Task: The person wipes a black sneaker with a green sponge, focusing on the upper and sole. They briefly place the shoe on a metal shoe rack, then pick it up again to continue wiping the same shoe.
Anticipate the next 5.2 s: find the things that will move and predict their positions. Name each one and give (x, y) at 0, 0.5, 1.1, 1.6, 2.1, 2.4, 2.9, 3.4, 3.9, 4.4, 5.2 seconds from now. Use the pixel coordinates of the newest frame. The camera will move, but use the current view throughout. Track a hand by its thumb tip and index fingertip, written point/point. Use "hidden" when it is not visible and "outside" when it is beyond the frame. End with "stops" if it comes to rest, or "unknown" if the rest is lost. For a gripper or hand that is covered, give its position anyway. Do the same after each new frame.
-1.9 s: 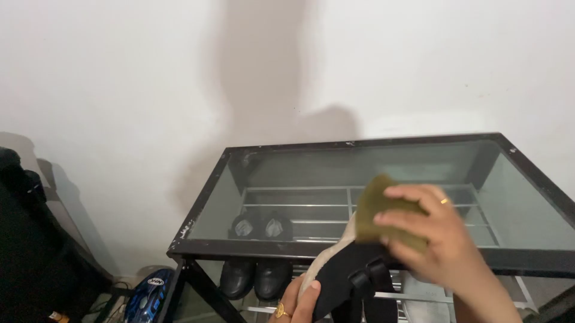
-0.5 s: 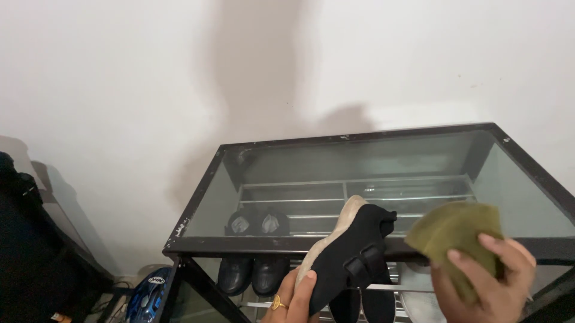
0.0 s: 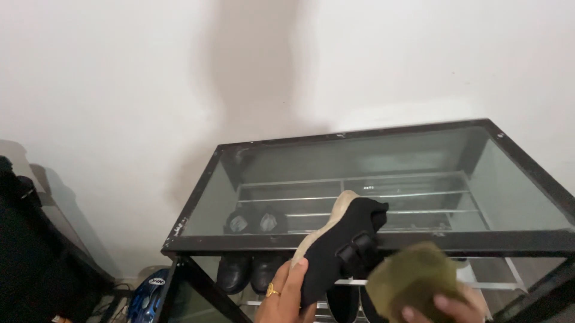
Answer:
black sneaker with velcro straps: (342, 247) (345, 245) (337, 252) (351, 232) (338, 248) (340, 263) (347, 246) (348, 241) (316, 237) (316, 237) (315, 241)
green sponge: (413, 284) (401, 281) (371, 222) (349, 247) (369, 208) (359, 232) (386, 196) (397, 180) (354, 230) (378, 222) (404, 214)
left hand: (306, 292)/(305, 261) (314, 293)/(313, 259) (319, 288)/(313, 267) (313, 298)/(313, 267) (318, 297)/(311, 271) (322, 301)/(315, 270) (322, 300)/(314, 273) (321, 299)/(314, 273) (318, 291)/(279, 258) stops
right hand: (407, 320)/(435, 294) (398, 309)/(427, 297) (371, 258)/(361, 238) (352, 286)/(341, 240) (371, 236)/(370, 200) (362, 263)/(349, 250) (391, 220)/(379, 197) (405, 200)/(397, 174) (353, 254)/(355, 258) (372, 241)/(373, 236) (390, 228)/(398, 222)

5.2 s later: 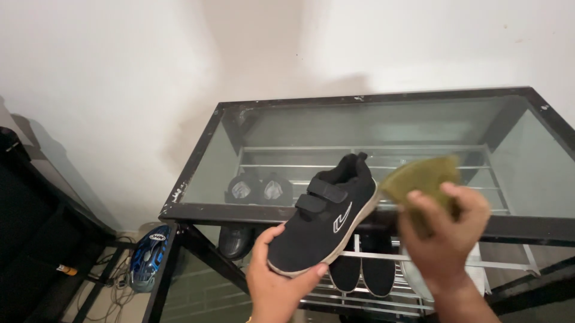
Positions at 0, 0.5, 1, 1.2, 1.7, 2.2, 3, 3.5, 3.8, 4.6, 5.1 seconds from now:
black sneaker with velcro straps: (324, 215) (318, 218) (322, 219) (322, 219) (322, 216) (319, 214) (328, 224) (333, 210) (331, 206) (318, 210) (313, 212)
green sponge: (424, 189) (393, 199) (406, 158) (404, 159) (411, 150) (402, 196) (365, 182) (344, 270) (332, 260) (355, 252) (398, 186)
left hand: (322, 266)/(284, 229) (312, 268)/(282, 233) (308, 267)/(279, 232) (307, 267)/(280, 233) (308, 263)/(280, 230) (325, 262)/(281, 226) (345, 269)/(302, 241) (313, 257)/(272, 243) (313, 253)/(269, 240) (333, 259)/(253, 230) (330, 263)/(249, 222)
right hand: (406, 203)/(418, 198) (386, 234)/(399, 221) (404, 177)/(402, 158) (404, 178)/(407, 158) (404, 169)/(412, 151) (385, 224)/(403, 217) (361, 218)/(356, 203) (354, 311)/(342, 299) (327, 295)/(324, 295) (353, 290)/(357, 285) (389, 209)/(394, 201)

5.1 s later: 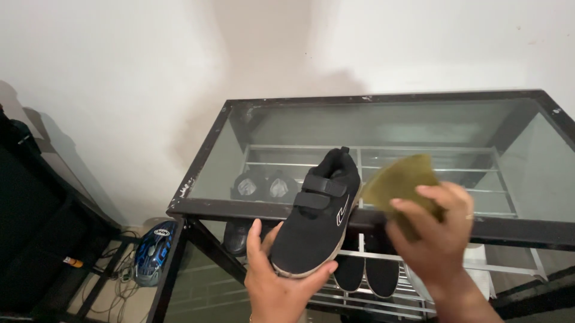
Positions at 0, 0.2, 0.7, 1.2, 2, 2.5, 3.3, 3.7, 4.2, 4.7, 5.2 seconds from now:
black sneaker with velcro straps: (318, 214) (311, 213) (309, 209) (309, 207) (308, 215) (330, 230) (328, 207) (311, 214) (310, 216) (305, 211) (301, 212)
green sponge: (403, 191) (370, 201) (398, 155) (371, 156) (378, 140) (371, 158) (322, 255) (328, 227) (345, 253) (332, 254) (316, 283)
left hand: (333, 266)/(254, 222) (326, 263)/(251, 221) (316, 260)/(255, 217) (310, 257)/(272, 222) (315, 264)/(268, 227) (297, 278)/(310, 264) (297, 271)/(272, 254) (320, 263)/(259, 243) (325, 263)/(239, 244) (316, 264)/(241, 228) (300, 266)/(263, 230)
right hand: (394, 213)/(400, 205) (367, 229)/(374, 222) (391, 174)/(398, 163) (376, 172)/(377, 155) (379, 158)/(384, 138) (381, 181)/(367, 166) (336, 293)/(328, 286) (331, 265)/(327, 255) (339, 273)/(340, 297) (323, 287)/(330, 297) (314, 320)/(333, 295)

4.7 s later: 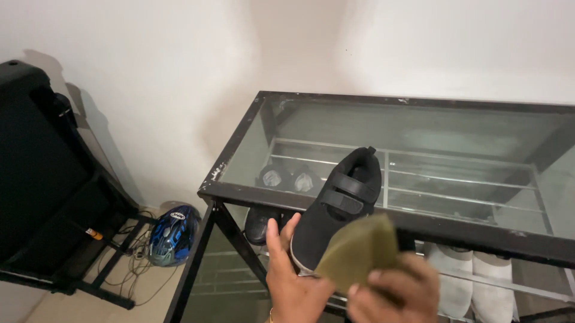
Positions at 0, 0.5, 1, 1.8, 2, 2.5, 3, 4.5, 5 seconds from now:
black sneaker with velcro straps: (336, 210) (331, 210) (320, 217) (315, 219) (313, 219) (310, 218) (312, 218) (315, 217) (307, 218)
green sponge: (361, 256) (342, 282) (367, 240) (391, 195) (376, 218) (355, 211) (388, 180) (398, 147) (358, 214)
left hand: (342, 263)/(271, 219) (326, 263)/(292, 223) (325, 275)/(285, 228) (306, 273)/(275, 233) (305, 272)/(275, 233) stops
right hand: (350, 287)/(357, 297) (338, 319)/(361, 297) (364, 264)/(375, 276) (394, 213)/(397, 238) (375, 241)/(384, 268) (352, 238)/(353, 249) (384, 208)/(384, 216) (395, 176)/(387, 178) (360, 241)/(373, 235)

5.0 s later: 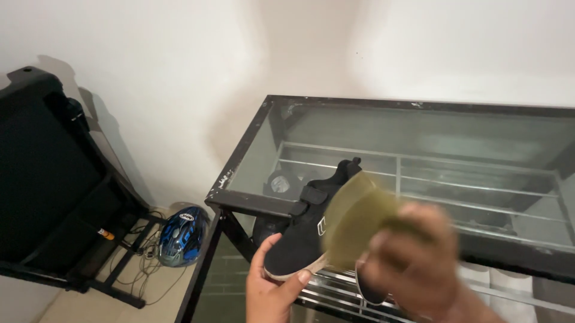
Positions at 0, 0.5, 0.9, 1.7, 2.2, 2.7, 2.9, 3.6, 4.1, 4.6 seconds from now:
black sneaker with velcro straps: (313, 223) (314, 223) (318, 223) (346, 234) (356, 241) (360, 245) (362, 237) (360, 242) (361, 239) (358, 237)
green sponge: (364, 221) (362, 221) (370, 210) (402, 179) (387, 183) (378, 183) (397, 136) (353, 167) (359, 152) (382, 172)
left hand: (307, 274)/(279, 237) (308, 275)/(281, 237) (320, 276)/(284, 234) (338, 287)/(321, 254) (338, 295)/(344, 273) (334, 298)/(345, 273) (330, 297)/(347, 272) (327, 295)/(346, 275) (331, 287)/(345, 274) (339, 294)/(341, 269)
right hand: (366, 248)/(380, 243) (363, 249)/(365, 257) (369, 251)/(382, 250) (392, 212)/(392, 212) (401, 214)/(392, 213) (388, 210)/(382, 197) (389, 182)/(382, 168) (368, 185)/(357, 180) (361, 185)/(352, 184) (395, 199)/(388, 187)

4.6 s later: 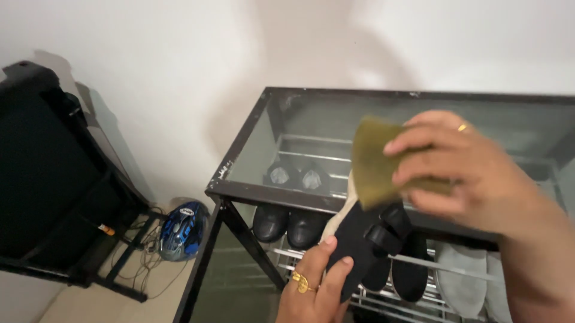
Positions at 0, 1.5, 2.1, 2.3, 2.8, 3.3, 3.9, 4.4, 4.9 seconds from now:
black sneaker with velcro straps: (365, 229) (369, 213) (381, 204) (371, 217) (385, 204) (381, 210) (391, 209) stops
green sponge: (389, 162) (399, 147) (434, 129) (383, 175) (417, 126) (389, 161) (402, 141) (427, 109) (444, 127)
left hand: (346, 285)/(347, 260) (346, 266)/(338, 229) (356, 247)/(338, 217) (357, 249)/(341, 220) (359, 250)/(346, 223) (358, 248)/(349, 223) (361, 249)/(355, 227) (359, 251)/(354, 229) (356, 249)/(357, 231)
right hand: (402, 190)/(395, 177) (411, 166)/(403, 151) (421, 170)/(416, 161) (399, 203)/(389, 195) (424, 165)/(410, 156) (407, 176)/(396, 169) (417, 159)/(406, 147) (424, 136)/(416, 124) (445, 152)/(444, 134)

